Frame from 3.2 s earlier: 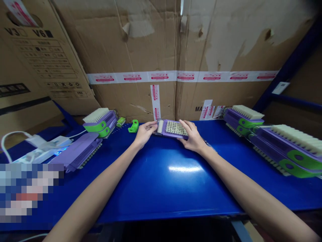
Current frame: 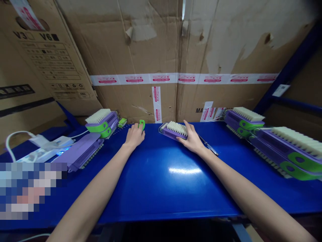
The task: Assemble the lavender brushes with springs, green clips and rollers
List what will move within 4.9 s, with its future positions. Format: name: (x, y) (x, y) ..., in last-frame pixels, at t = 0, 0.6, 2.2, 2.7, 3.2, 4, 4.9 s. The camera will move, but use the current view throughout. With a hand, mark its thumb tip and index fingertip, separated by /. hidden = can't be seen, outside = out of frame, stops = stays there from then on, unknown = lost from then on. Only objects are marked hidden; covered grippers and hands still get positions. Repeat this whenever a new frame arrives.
lavender brush with green end and roller: (174, 131) (176, 131) (163, 136) (163, 136) (163, 136) (170, 137) (166, 144)
plain lavender brush: (80, 151) (80, 151) (80, 151) (80, 151) (80, 151) (124, 151) (164, 122)
left hand: (144, 130)/(142, 125) (156, 129)/(153, 125) unknown
right hand: (177, 137)/(183, 120) (178, 133)/(186, 120) (177, 138)/(173, 129) (177, 138)/(174, 129) (176, 137)/(172, 129) (169, 151)/(168, 139) (185, 131)/(179, 124)

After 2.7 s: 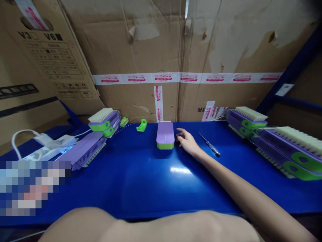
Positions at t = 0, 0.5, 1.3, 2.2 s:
lavender brush with green end and roller: (166, 135) (166, 135) (172, 136) (168, 143)
plain lavender brush: (84, 151) (84, 151) (126, 149) (167, 121)
right hand: (179, 137)/(175, 128) (178, 137)/(174, 128) (171, 150)/(170, 138) (187, 131)/(181, 123)

